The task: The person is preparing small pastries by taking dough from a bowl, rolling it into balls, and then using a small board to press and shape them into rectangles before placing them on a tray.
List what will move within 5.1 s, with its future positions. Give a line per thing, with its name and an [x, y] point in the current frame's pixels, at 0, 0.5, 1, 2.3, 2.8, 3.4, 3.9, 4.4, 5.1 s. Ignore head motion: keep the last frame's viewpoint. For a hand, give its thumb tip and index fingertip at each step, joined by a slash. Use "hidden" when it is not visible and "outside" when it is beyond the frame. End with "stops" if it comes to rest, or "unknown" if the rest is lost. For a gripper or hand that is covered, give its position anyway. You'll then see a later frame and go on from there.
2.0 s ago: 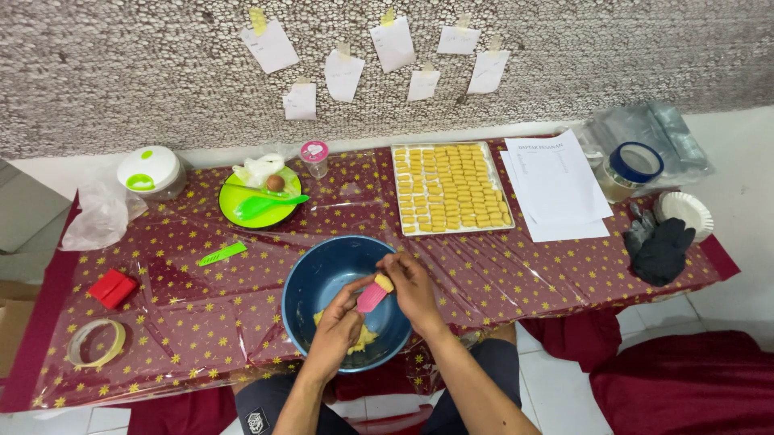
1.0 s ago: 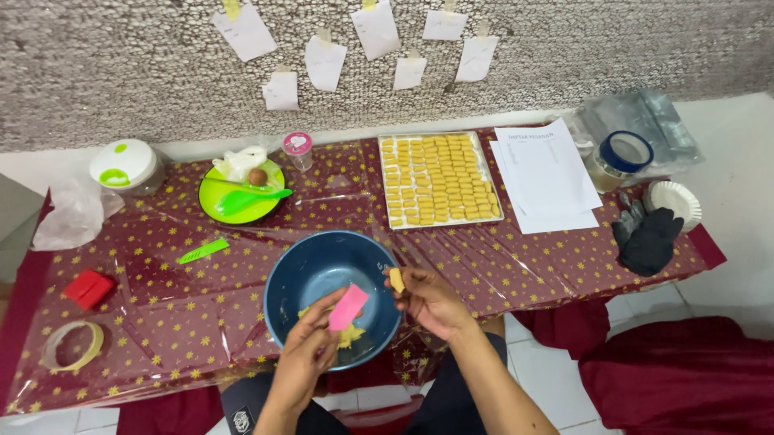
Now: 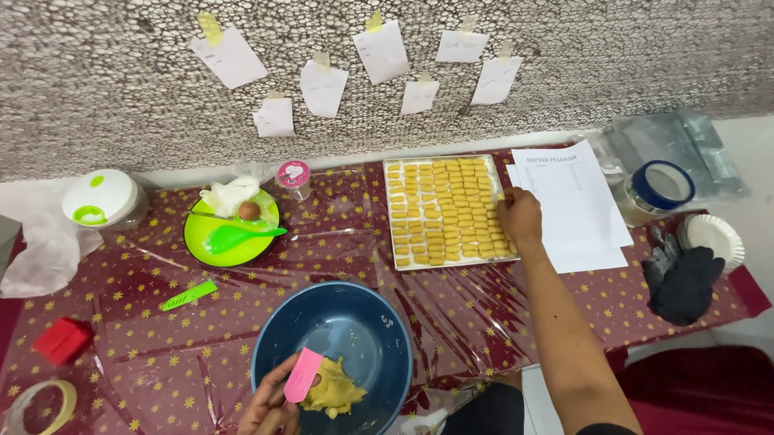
small pink ridged shaping board: [302, 375] [297, 373] [293, 337] [313, 329] [283, 328] [321, 344] [302, 330] [320, 348] [310, 347]
small rolled yellow pastry: [503, 199] [491, 210] [491, 210] hidden hidden hidden hidden hidden hidden
left hand: [293, 402]/[296, 359] [292, 405]/[289, 354] [290, 373]/[307, 343] [312, 361]/[324, 352] [278, 347]/[283, 314] [277, 377]/[319, 318] [256, 387]/[295, 320] [268, 375]/[309, 319] [246, 371]/[303, 323]
right hand: [504, 204]/[501, 197] [499, 217]/[501, 195] [331, 388]/[325, 382] [335, 368]/[329, 345] [288, 431]/[275, 396] outside/[232, 402] outside/[221, 420] outside/[233, 410] outside/[227, 409]

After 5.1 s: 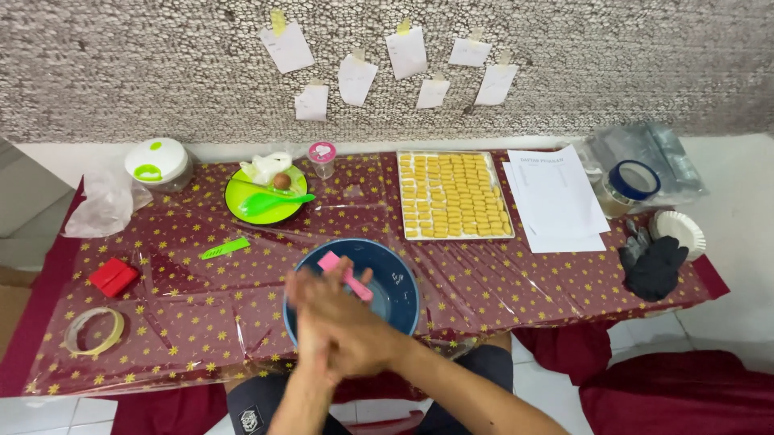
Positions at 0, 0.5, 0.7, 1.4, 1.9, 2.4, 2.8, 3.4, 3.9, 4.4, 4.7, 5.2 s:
small pink ridged shaping board: [343, 274] [348, 270] [373, 289] [347, 268] [352, 269] [375, 285] [355, 268] [362, 274] [370, 283] [332, 262] [325, 266] [346, 293]
small piece of yellow dough: hidden hidden hidden hidden hidden hidden hidden hidden hidden [331, 316] [363, 303] [348, 299]
left hand: [290, 287]/[338, 255] [309, 294]/[343, 260] [341, 292]/[355, 264] [300, 291]/[350, 256] [310, 281]/[337, 253] [320, 313]/[341, 257] [311, 288]/[342, 258] [309, 300]/[337, 245] [290, 316]/[302, 260] [306, 266]/[335, 248] [334, 285]/[343, 276] [358, 306]/[361, 296]
right hand: [313, 356]/[289, 291] [319, 386]/[288, 299] [336, 331]/[312, 254] [327, 385]/[293, 292] [325, 354]/[301, 279] [322, 346]/[294, 278] [323, 371]/[293, 294] [322, 343]/[299, 274] [323, 351]/[292, 287] [332, 327]/[330, 303] [358, 314]/[361, 297] [365, 307]/[361, 301]

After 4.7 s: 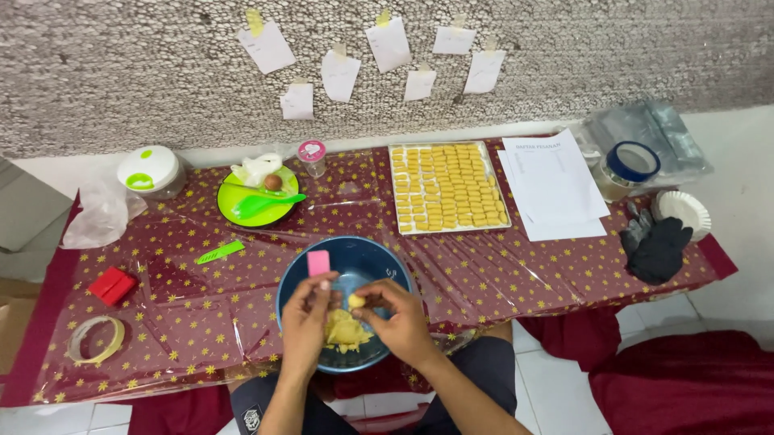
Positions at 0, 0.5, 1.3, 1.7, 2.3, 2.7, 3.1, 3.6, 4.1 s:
small pink ridged shaping board: [318, 265] [341, 291] [308, 280] [328, 283] [334, 272] [352, 259] [376, 269] [377, 287] [365, 269]
small piece of yellow dough: [357, 301] [342, 297] [321, 290] [345, 296] hidden hidden hidden hidden hidden
left hand: [327, 283]/[337, 275] [353, 304]/[355, 294] [315, 291]/[313, 286] [335, 300]/[335, 292] [306, 273]/[320, 252] [306, 273]/[339, 241] [308, 307]/[321, 265] [314, 290]/[357, 266] [305, 285]/[347, 252]
right hand: [352, 312]/[354, 295] [359, 304]/[355, 299] [349, 331]/[341, 329] [345, 308]/[345, 287] [314, 336]/[301, 307] [301, 363]/[254, 303] [306, 376]/[264, 302] [306, 371]/[272, 295] [311, 372]/[275, 305]

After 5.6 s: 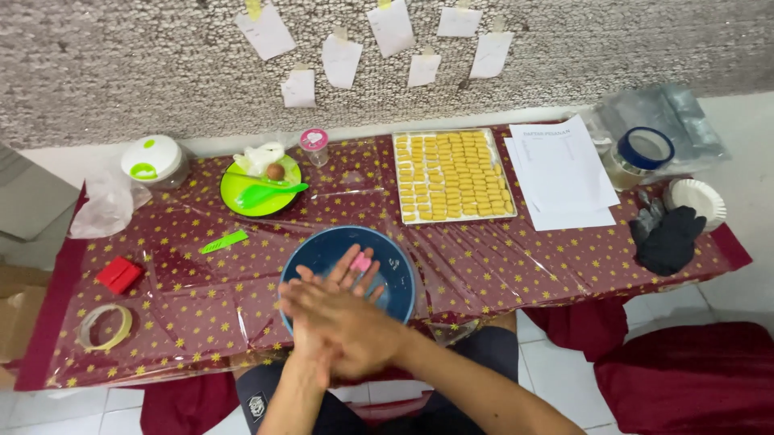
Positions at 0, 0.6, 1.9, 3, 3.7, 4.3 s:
small pink ridged shaping board: [360, 262] [359, 257] [339, 277] [360, 283] [360, 280] [354, 283]
small piece of yellow dough: hidden hidden [339, 323] [353, 294] [357, 288] [351, 292]
left hand: [303, 263]/[360, 243] [311, 265]/[353, 242] [331, 277]/[338, 260] [349, 299]/[356, 279] [359, 302]/[355, 279] [341, 291]/[357, 284]
right hand: [321, 375]/[282, 294] [324, 356]/[296, 289] [337, 329]/[333, 319] [354, 296]/[356, 268] [350, 292]/[353, 271] [354, 298]/[351, 270]

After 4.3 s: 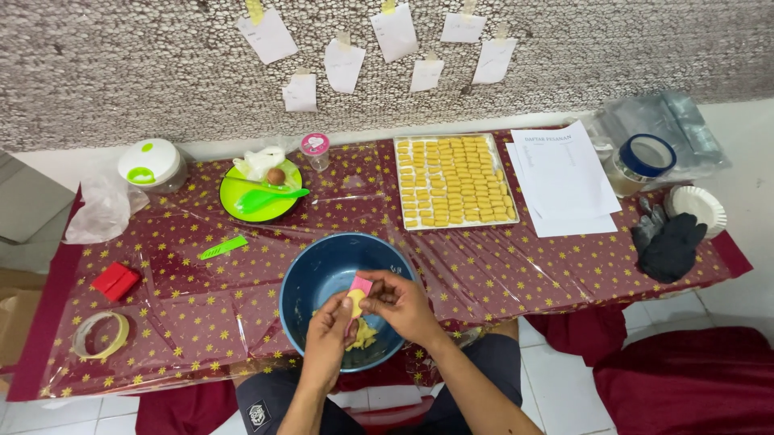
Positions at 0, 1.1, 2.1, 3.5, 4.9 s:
small pink ridged shaping board: [359, 290] [363, 289] [362, 293] [355, 307] [323, 307]
small piece of yellow dough: [356, 300] [359, 299] [360, 299] [360, 299] [327, 299]
left hand: [347, 299]/[362, 291] [363, 310]/[351, 275] [364, 308]/[353, 276] [368, 311]/[356, 276] [335, 313]/[327, 280]
right hand: [359, 305]/[356, 277] [363, 295]/[358, 279] [361, 296]/[358, 288] [362, 290]/[357, 286] [349, 286]/[346, 290]

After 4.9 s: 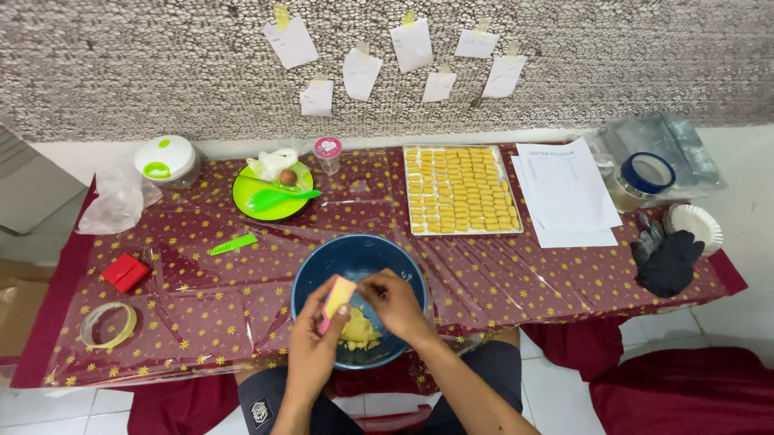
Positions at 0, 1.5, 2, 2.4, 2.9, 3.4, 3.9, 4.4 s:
small pink ridged shaping board: [334, 304] [348, 288] [356, 286] [358, 286] [366, 287] [364, 285] [354, 287] [364, 285]
small piece of yellow dough: [339, 296] [351, 290] [357, 290] [360, 291] [366, 289] [363, 290] [356, 292] [364, 289]
left hand: [346, 310]/[338, 278] [351, 303]/[345, 273] [351, 298]/[357, 281] [352, 300]/[356, 279] [358, 308]/[357, 276] [359, 308]/[357, 278] [350, 302]/[348, 272] [357, 303]/[356, 276]
right hand: [358, 286]/[355, 290] [359, 282]/[359, 297] [355, 290]/[356, 296] [361, 289]/[360, 294] [359, 296]/[360, 290] [362, 297]/[360, 289] stops

